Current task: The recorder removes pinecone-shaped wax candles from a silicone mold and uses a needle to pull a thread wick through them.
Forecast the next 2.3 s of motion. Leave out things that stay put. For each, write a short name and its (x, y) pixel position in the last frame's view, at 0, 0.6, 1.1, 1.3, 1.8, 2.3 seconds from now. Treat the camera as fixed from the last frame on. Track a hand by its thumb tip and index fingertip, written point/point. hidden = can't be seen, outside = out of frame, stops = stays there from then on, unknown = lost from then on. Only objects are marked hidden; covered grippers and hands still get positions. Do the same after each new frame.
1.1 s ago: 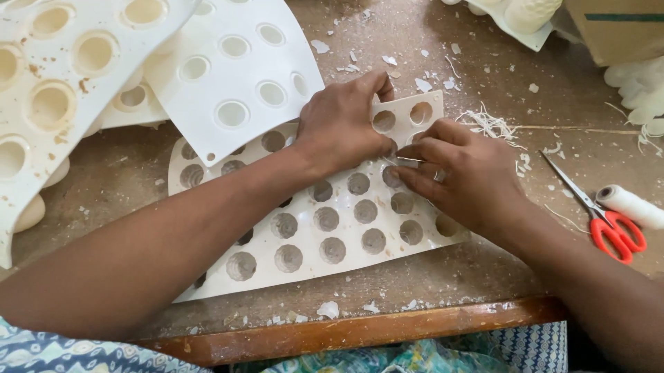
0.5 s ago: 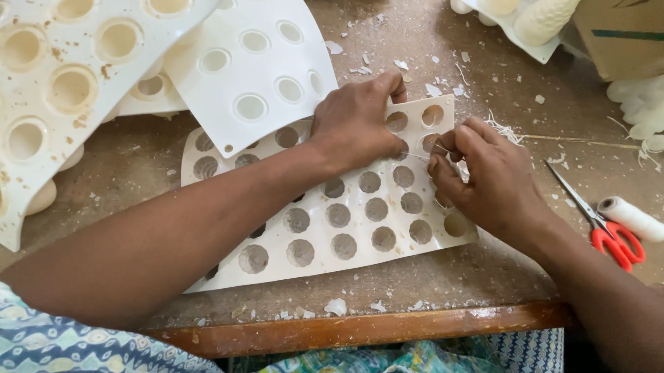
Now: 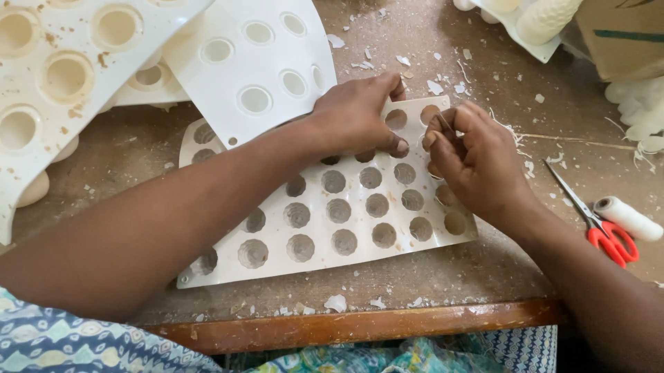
metal needle with thread wick: (446, 123) (428, 137) (402, 149) (413, 141) (570, 55) (482, 128)
left hand: (406, 154)/(397, 101) (396, 151)/(396, 107) (390, 147)/(398, 119) (387, 156)/(395, 118) (396, 140)/(406, 104) (441, 214)/(413, 196)
right hand: (431, 137)/(438, 143) (416, 139)/(426, 131) (406, 159)/(408, 151) (419, 152)/(401, 149) (522, 90)/(516, 91) (496, 124)/(485, 119)

